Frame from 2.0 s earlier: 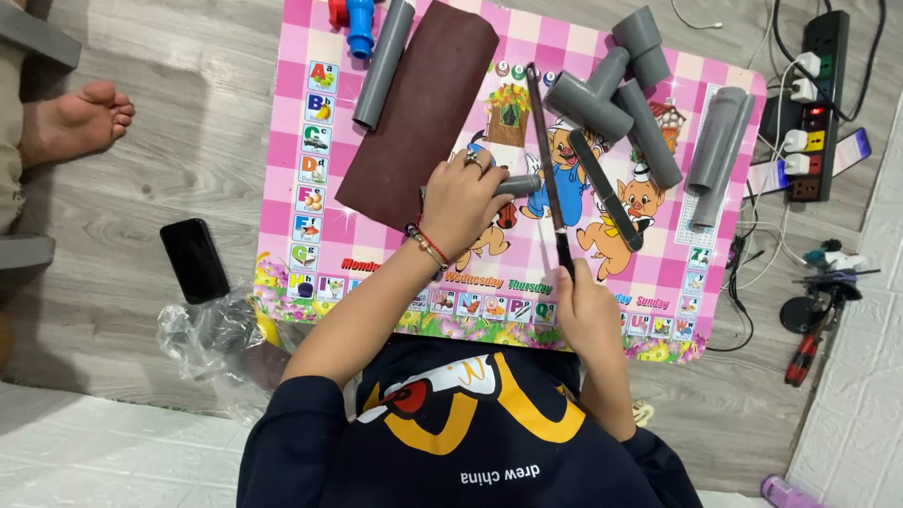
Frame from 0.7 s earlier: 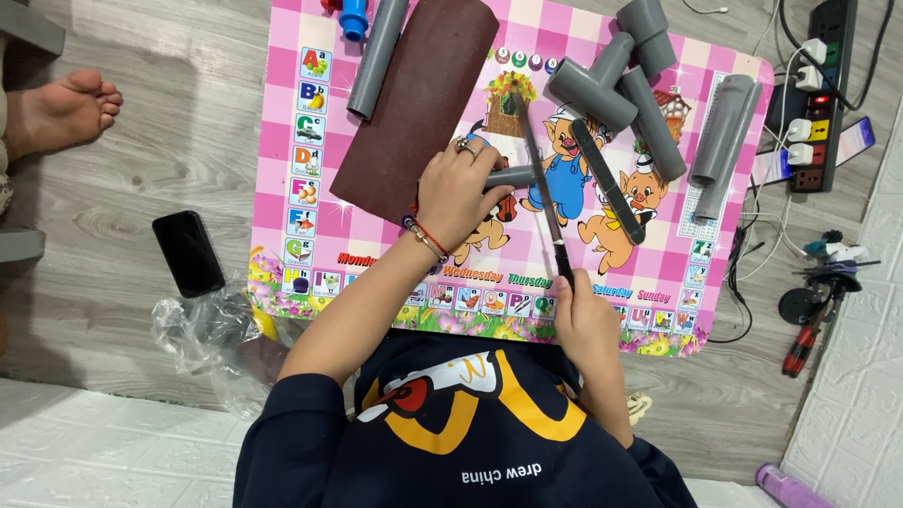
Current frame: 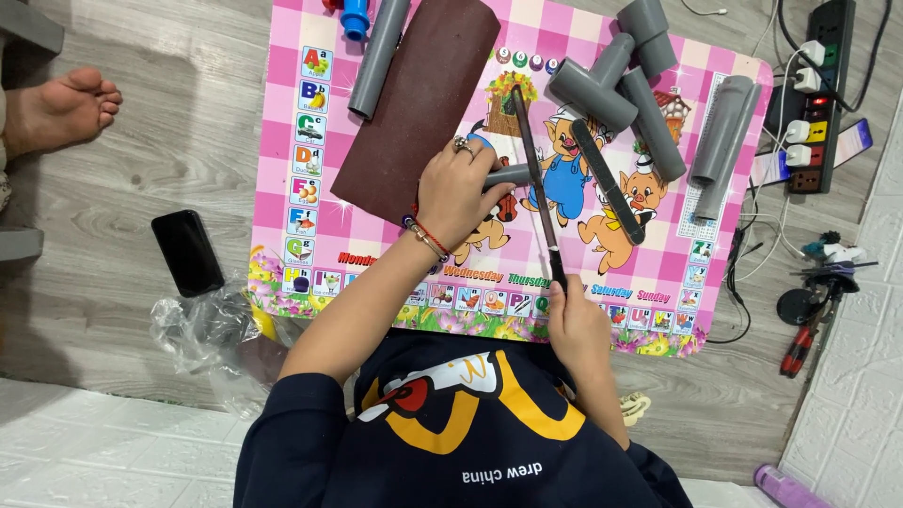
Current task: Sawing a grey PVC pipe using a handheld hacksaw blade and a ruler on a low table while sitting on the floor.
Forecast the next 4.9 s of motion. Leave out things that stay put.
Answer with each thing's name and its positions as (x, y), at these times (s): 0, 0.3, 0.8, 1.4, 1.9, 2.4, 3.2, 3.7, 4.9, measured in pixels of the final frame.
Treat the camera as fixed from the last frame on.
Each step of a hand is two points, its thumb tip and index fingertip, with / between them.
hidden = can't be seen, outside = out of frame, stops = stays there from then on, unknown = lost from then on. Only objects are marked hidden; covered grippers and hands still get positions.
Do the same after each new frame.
short grey PVC pipe: (494, 178) (495, 176) (501, 175) (502, 176) (504, 175) (504, 174) (529, 180) (519, 184) (501, 192)
black-handled hacksaw blade: (543, 212) (549, 209) (558, 205) (560, 209) (548, 212) (577, 208) (567, 215) (569, 212) (626, 197)
left hand: (507, 187)/(492, 171) (507, 184)/(492, 171) (509, 182)/(495, 168) (508, 184)/(496, 168) (510, 184)/(498, 168) (508, 188)/(500, 169) (540, 191)/(528, 177) (509, 156)/(533, 173) (503, 158)/(519, 184)
right hand: (553, 284)/(556, 286) (555, 283)/(559, 289) (561, 282)/(564, 285) (563, 284)/(566, 287) (553, 288)/(557, 289) (573, 284)/(573, 287) (573, 283)/(575, 288) (575, 281)/(575, 290) (607, 276)/(597, 271)

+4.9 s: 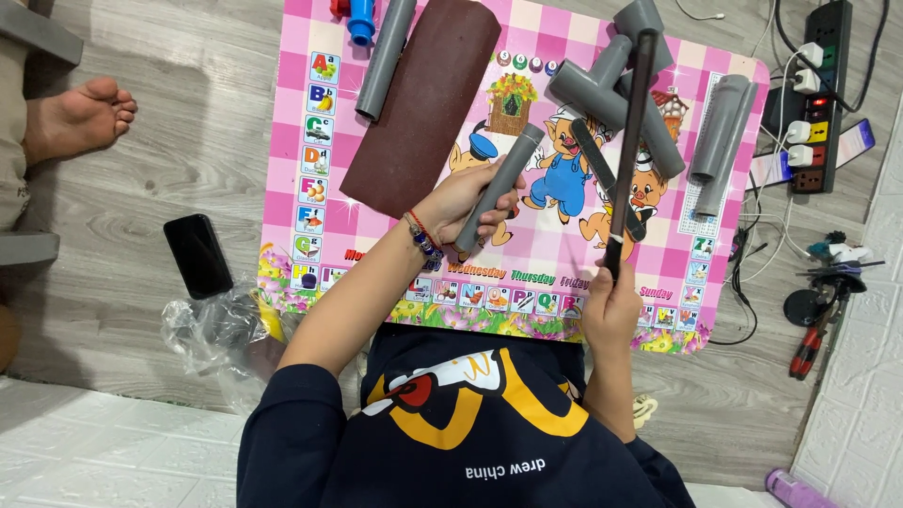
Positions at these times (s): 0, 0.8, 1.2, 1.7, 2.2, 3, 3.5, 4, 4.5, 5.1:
short grey PVC pipe: (498, 188) (496, 189) (495, 189) (492, 187) (490, 187) (484, 190) (481, 191) (482, 193) (486, 194) (476, 194)
black-handled hacksaw blade: (622, 190) (591, 201) (568, 215) (610, 189) (575, 200) (555, 212) (550, 217) (578, 222) (611, 221) (548, 218)
left hand: (500, 154)/(516, 180) (492, 155)/(512, 175) (493, 158)/(510, 179) (494, 161)/(508, 177) (492, 158)/(505, 176) (488, 161)/(501, 176) (481, 149)/(502, 177) (492, 157)/(505, 181) (499, 162)/(512, 186) (490, 158)/(506, 181)
right hand: (605, 269)/(596, 265) (586, 273)/(584, 267) (576, 273)/(580, 268) (603, 281)/(615, 248) (581, 290)/(589, 263) (577, 287)/(578, 265) (575, 293)/(578, 271) (583, 295)/(588, 270) (601, 295)/(611, 269) (571, 285)/(570, 260)

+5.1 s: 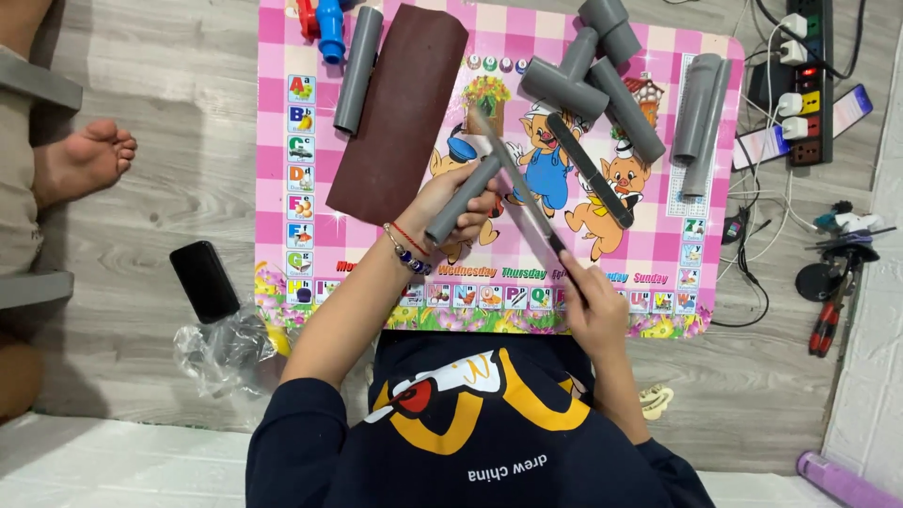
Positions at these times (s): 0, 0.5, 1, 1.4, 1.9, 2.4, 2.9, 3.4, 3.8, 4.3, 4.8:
short grey PVC pipe: (464, 198) (469, 200) (464, 198) (459, 195) (476, 201) (479, 205) (483, 202) (481, 206) (482, 207) (483, 214) (486, 214)
black-handled hacksaw blade: (536, 214) (521, 224) (532, 213) (538, 217) (568, 211) (548, 221) (568, 218) (588, 198) (579, 196) (558, 220) (572, 208)
left hand: (475, 161)/(491, 182) (473, 164)/(487, 194) (471, 161)/(481, 187) (464, 155)/(471, 179) (487, 169)/(496, 181) (471, 154)/(494, 200) (486, 169)/(493, 199) (486, 171)/(494, 201) (489, 174)/(491, 204) (500, 180)/(494, 207) (501, 181)/(496, 211)
right hand: (566, 278)/(562, 254) (560, 292)/(554, 268) (570, 285)/(563, 264) (577, 287)/(570, 264) (590, 284)/(587, 259) (587, 281)/(579, 259) (593, 276)/(588, 254) (605, 275)/(603, 251) (601, 279)/(600, 253) (597, 275)/(591, 255) (610, 273)/(606, 250)

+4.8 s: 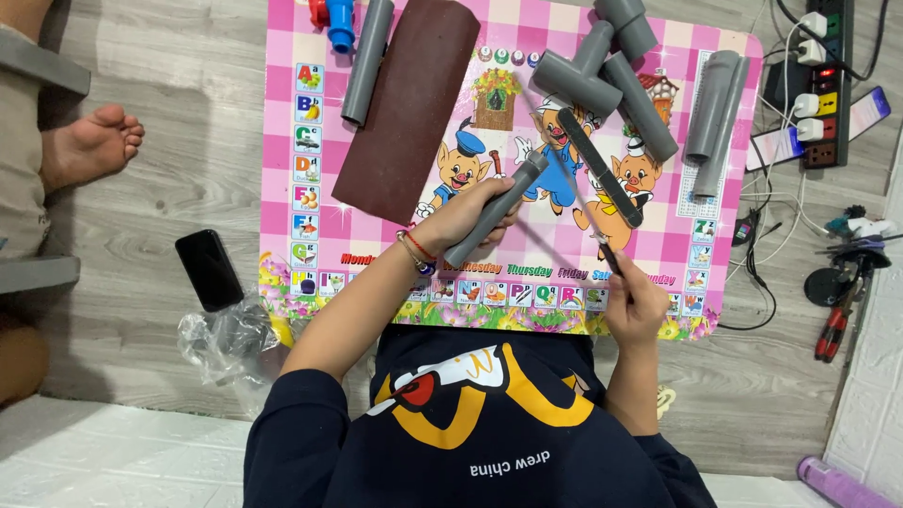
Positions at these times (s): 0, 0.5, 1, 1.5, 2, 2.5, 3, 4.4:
short grey PVC pipe: (495, 210) (495, 209) (496, 208) (496, 211) (495, 217) (497, 217) (482, 196) (497, 171)
black-handled hacksaw blade: (583, 206) (604, 209) (577, 206) (588, 197) (562, 199) (562, 199) (569, 209) (574, 191)
left hand: (512, 178)/(506, 208) (511, 178)/(501, 208) (513, 177)/(503, 206) (514, 180)/(504, 211) (514, 187)/(509, 215) (511, 185)/(506, 217) (494, 164)/(494, 193) (505, 181)/(497, 163)
right hand: (620, 274)/(616, 250) (628, 277)/(630, 249) (619, 266)/(612, 243) (617, 269)/(613, 244) (604, 267)/(600, 243) (606, 266)/(598, 243) (620, 274)/(611, 251) (600, 272)/(597, 241)

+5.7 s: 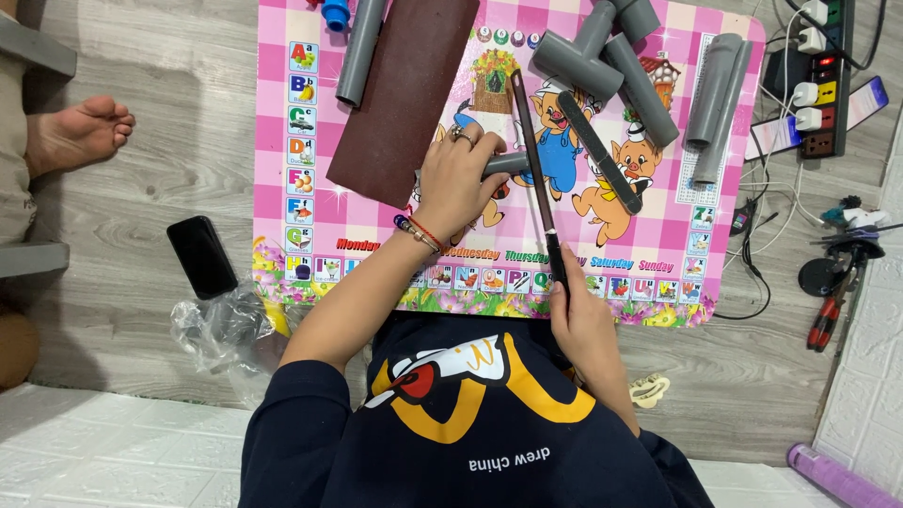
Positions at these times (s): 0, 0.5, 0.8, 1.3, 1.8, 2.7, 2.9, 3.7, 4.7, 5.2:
black-handled hacksaw blade: (543, 198) (540, 200) (538, 196) (535, 165) (536, 171) (537, 175) (540, 176) (546, 181) stops
left hand: (503, 178)/(497, 155) (505, 177)/(498, 159) (507, 175)/(498, 158) (507, 174)/(499, 157) (508, 177)/(500, 158) (511, 173)/(501, 157) (512, 173)/(503, 155) (518, 165)/(507, 145) stops
right hand: (555, 286)/(559, 242) (550, 288)/(555, 242) (550, 283)/(553, 234) (540, 249)/(549, 203) (540, 256)/(550, 209) (536, 265)/(546, 221) (538, 262)/(550, 217) (557, 265)/(559, 245) (552, 256)/(551, 258) (549, 258)/(550, 260)

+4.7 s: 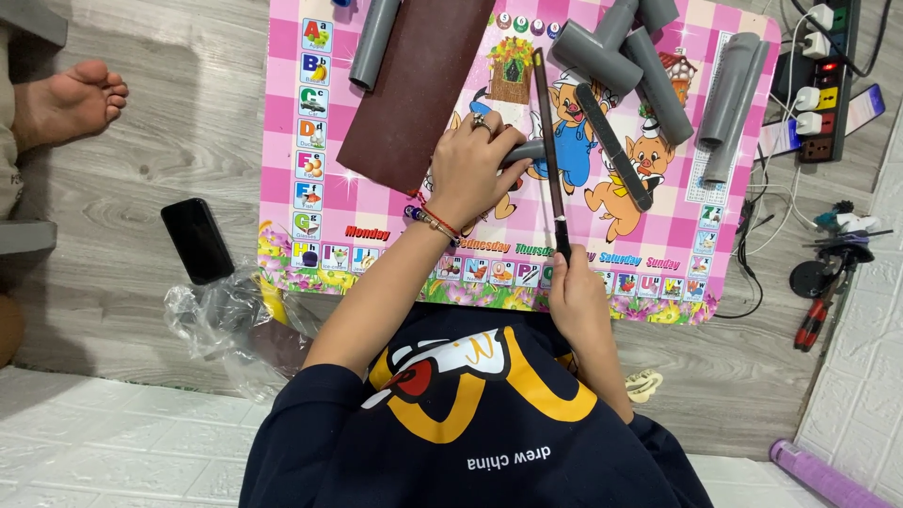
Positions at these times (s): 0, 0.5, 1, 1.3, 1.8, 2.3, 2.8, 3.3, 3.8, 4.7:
right hand: (558, 255)/(556, 257) (555, 257)/(554, 259) (547, 252)/(552, 250) (546, 243)/(553, 244) (543, 228)/(549, 234) (543, 256)/(549, 259) (550, 257)/(552, 256) (550, 268)/(562, 246) (561, 212)/(589, 182) outside

